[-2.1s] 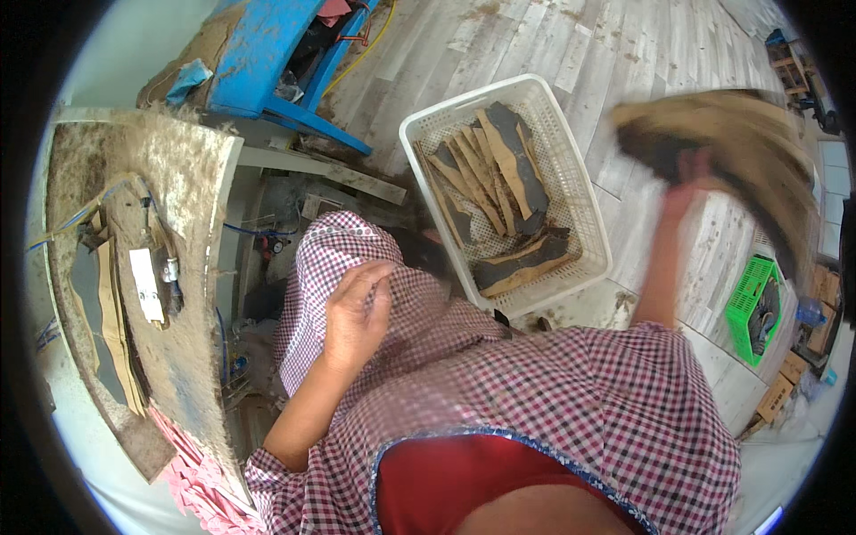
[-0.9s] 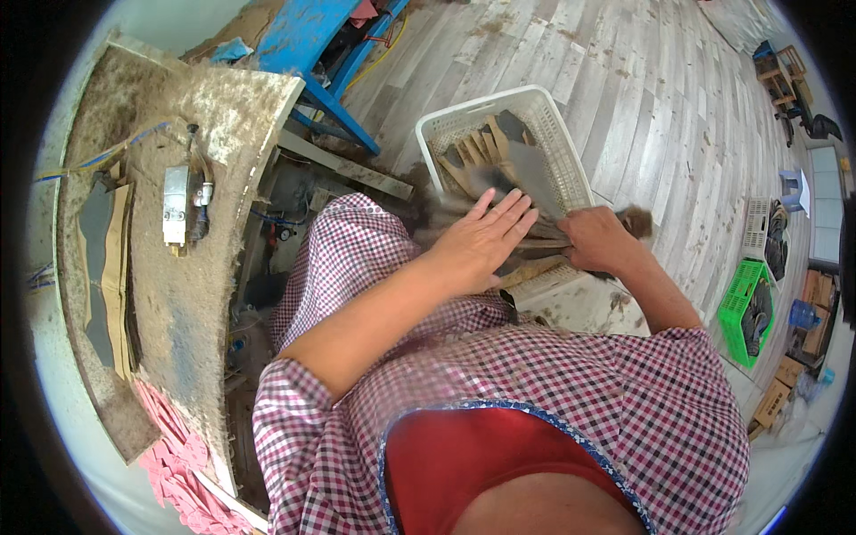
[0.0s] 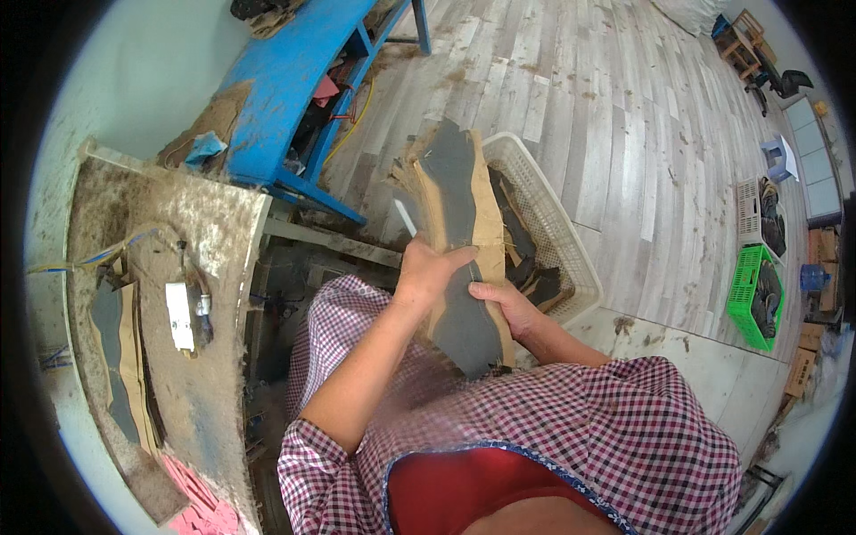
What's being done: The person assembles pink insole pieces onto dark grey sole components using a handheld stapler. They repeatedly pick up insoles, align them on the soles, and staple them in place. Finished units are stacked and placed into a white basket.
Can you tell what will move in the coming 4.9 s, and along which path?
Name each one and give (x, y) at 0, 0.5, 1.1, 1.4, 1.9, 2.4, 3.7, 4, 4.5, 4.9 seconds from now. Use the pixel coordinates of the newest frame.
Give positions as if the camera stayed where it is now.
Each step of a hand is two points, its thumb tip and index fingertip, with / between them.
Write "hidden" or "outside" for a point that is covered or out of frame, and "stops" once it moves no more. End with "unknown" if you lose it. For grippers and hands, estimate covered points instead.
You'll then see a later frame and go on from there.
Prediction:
bundle of grey and tan shoe pieces: (457, 247) (718, 183) (543, 238) (443, 262) (400, 328) (154, 481) (121, 353) hidden hidden hidden
left hand: (474, 247)/(465, 231) (399, 301)/(389, 287) (460, 280)/(448, 269) (438, 270)/(420, 224) (397, 384)/(299, 228) (147, 453)/(138, 392) (143, 407)/(109, 383) (170, 405)/(167, 378) (149, 408)/(147, 375) (137, 432)/(132, 401)
right hand: (473, 286)/(459, 270) (671, 197)/(667, 187) (551, 273)/(546, 266) (466, 315)/(456, 278) (437, 321)/(407, 258) (343, 368)/(340, 367) (563, 312)/(566, 316) (499, 309)/(501, 310) (448, 276)/(450, 268) (437, 301)/(440, 302)

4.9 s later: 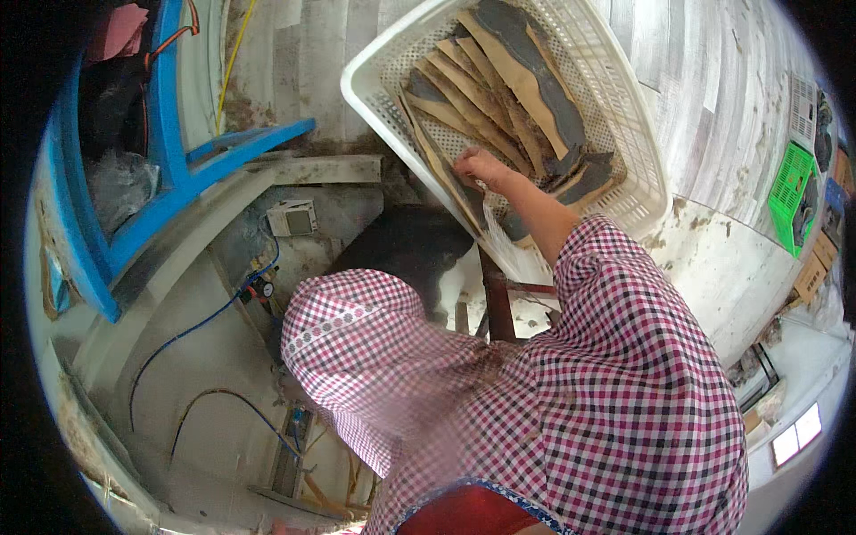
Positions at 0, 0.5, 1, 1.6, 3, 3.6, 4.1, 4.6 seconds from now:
bundle of grey and tan shoe pieces: (568, 194) (566, 200) (568, 202) (532, 83) hidden hidden (565, 206) (456, 408)
left hand: (280, 513)/(262, 499) (278, 503)/(263, 494) (279, 496)/(269, 490) (276, 487)/(274, 488) (276, 481)/(272, 476) (263, 463)/(262, 463) (263, 465)/(262, 470) (450, 452)/(506, 500)
right hand: (457, 171)/(460, 171) (584, 208)/(576, 189) (588, 210)/(584, 195) (560, 108)/(569, 79) unknown

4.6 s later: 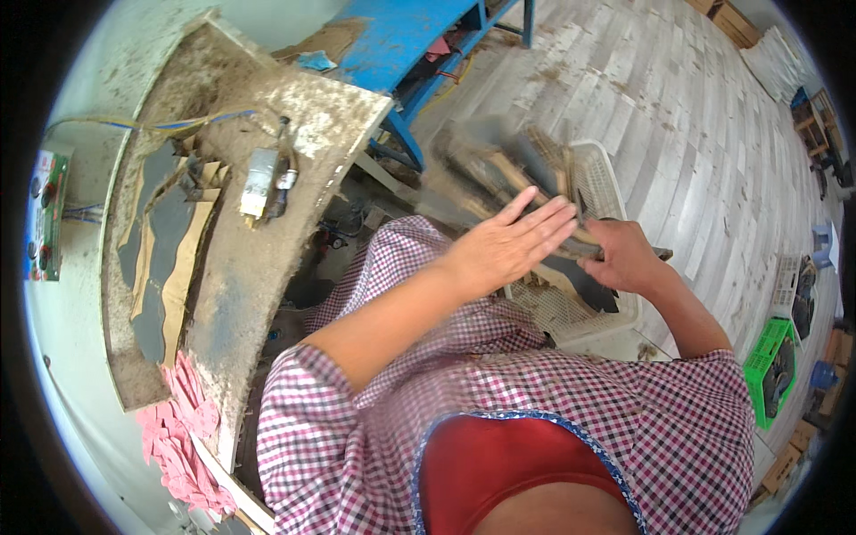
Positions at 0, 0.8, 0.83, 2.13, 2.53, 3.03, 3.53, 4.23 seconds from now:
bundle of grey and tan shoe pieces: (535, 207) (523, 191) (523, 195) (596, 172) (769, 180) (574, 298) (576, 158) (223, 257)
left hand: (520, 247)/(572, 218) (531, 174)/(513, 165) (532, 178)/(512, 167) (591, 181)/(577, 149) (507, 179)/(487, 161) (468, 256)/(461, 237) (574, 207)/(520, 138) (204, 276)/(190, 235)
right hand: (587, 262)/(587, 234) (530, 250)/(522, 221) (530, 250)/(520, 224) (583, 217)/(564, 199) (782, 172)/(781, 156) (587, 290)/(576, 291) (588, 233)/(582, 194) (210, 309)/(246, 322)

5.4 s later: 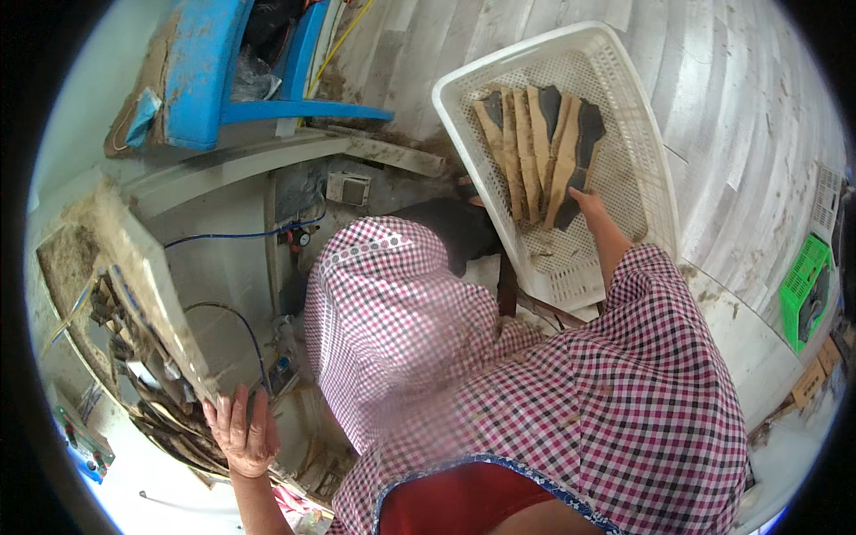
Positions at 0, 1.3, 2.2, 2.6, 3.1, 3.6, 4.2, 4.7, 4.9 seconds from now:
bundle of grey and tan shoe pieces: (539, 154) (509, 158) (511, 161) (505, 162) (505, 163) (497, 165) (504, 169) (498, 171) (555, 55)
left hand: (254, 412)/(257, 393) (266, 432)/(265, 412) (267, 431)/(267, 413) (268, 431)/(268, 414) (266, 435)/(263, 417) (265, 431)/(265, 413) (264, 433)/(266, 416) (257, 423)/(258, 409) (254, 415)/(255, 405)
right hand: (569, 190)/(587, 190) (517, 194)/(525, 180) (533, 182)/(545, 175) (519, 189)/(522, 175) (521, 186)/(529, 168) (511, 193)/(512, 172) (510, 202)/(532, 182) (504, 203)/(516, 190) (564, 105)/(573, 84)

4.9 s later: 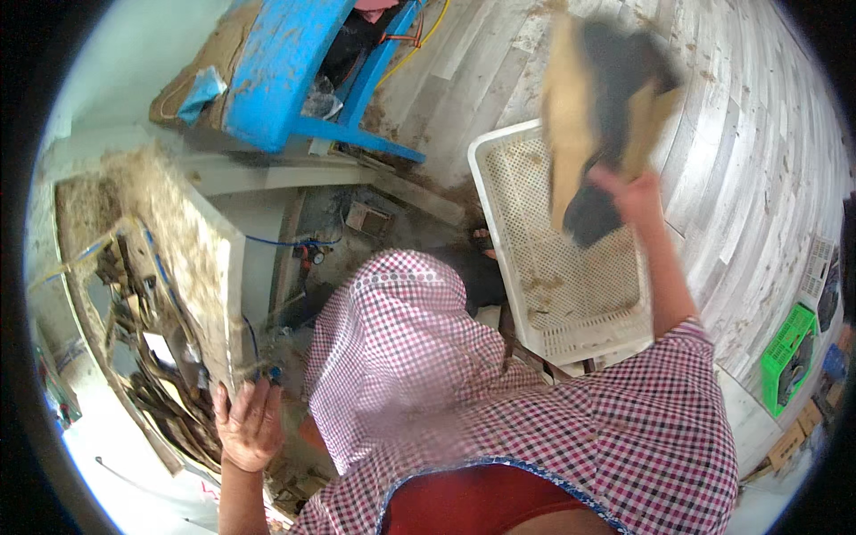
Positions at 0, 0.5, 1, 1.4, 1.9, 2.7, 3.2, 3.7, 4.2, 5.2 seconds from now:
bundle of grey and tan shoe pieces: (605, 127) (571, 126) (591, 189) (627, 217) (569, 330) (528, 261) (566, 237) (536, 332) outside (96, 372)
left hand: (266, 406)/(271, 395) (286, 409)/(287, 391) (287, 400)/(287, 387) (392, 420)/(415, 419) (522, 353)/(508, 284) (507, 367)/(464, 229) (389, 349)/(382, 313) (506, 414)/(503, 342) outside/(238, 534) (138, 413)/(119, 401)
right hand: (600, 167)/(608, 150) (581, 157)/(581, 148) (593, 211)/(596, 205) (650, 274)/(659, 255) (595, 375)/(581, 368) (553, 314)/(550, 278) (570, 249)/(569, 244) (557, 380)/(576, 325) (434, 527)/(388, 486) (86, 442)/(67, 400)

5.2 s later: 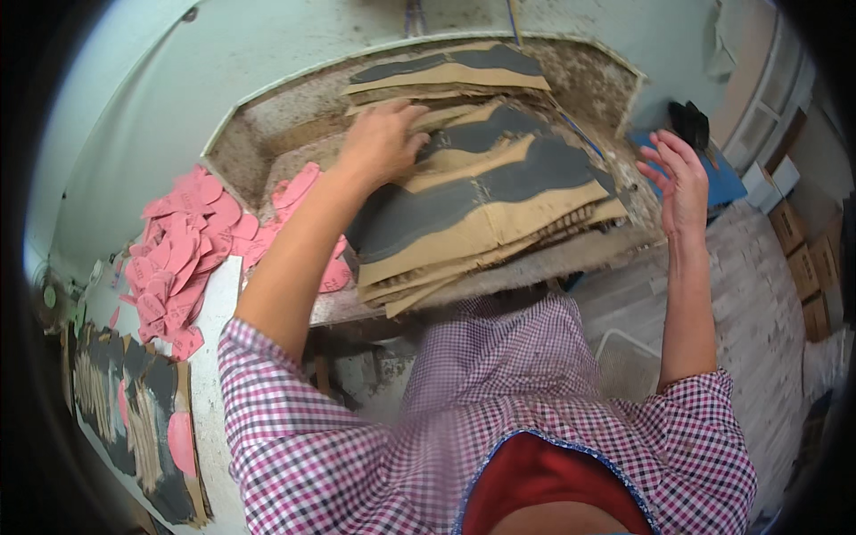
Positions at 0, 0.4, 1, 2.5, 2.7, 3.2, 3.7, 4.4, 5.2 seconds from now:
metal glue spray gun with hose: hidden (622, 184) (651, 196) (591, 193) (614, 205) (654, 219) (646, 226) (644, 199) (624, 204)
pink half-oval insole piece: hidden hidden hidden (317, 211) (417, 205) (514, 216) (543, 209) (520, 226) (520, 226)
left hand: (422, 137)/(423, 108) (448, 240)/(445, 195) (447, 238)/(445, 198) (306, 226)/(304, 208) (391, 202)/(392, 183) (506, 206)/(494, 200) (498, 210)/(526, 184) (390, 230)/(361, 195) (413, 227)/(402, 195)
right hand: (663, 144)/(658, 134) (620, 185)/(621, 196) (649, 188)/(654, 181) (571, 202)/(613, 161) (603, 213)/(643, 173) (652, 224)/(679, 190) (619, 237)/(655, 201) (628, 199)/(668, 175) (611, 208)/(648, 175)

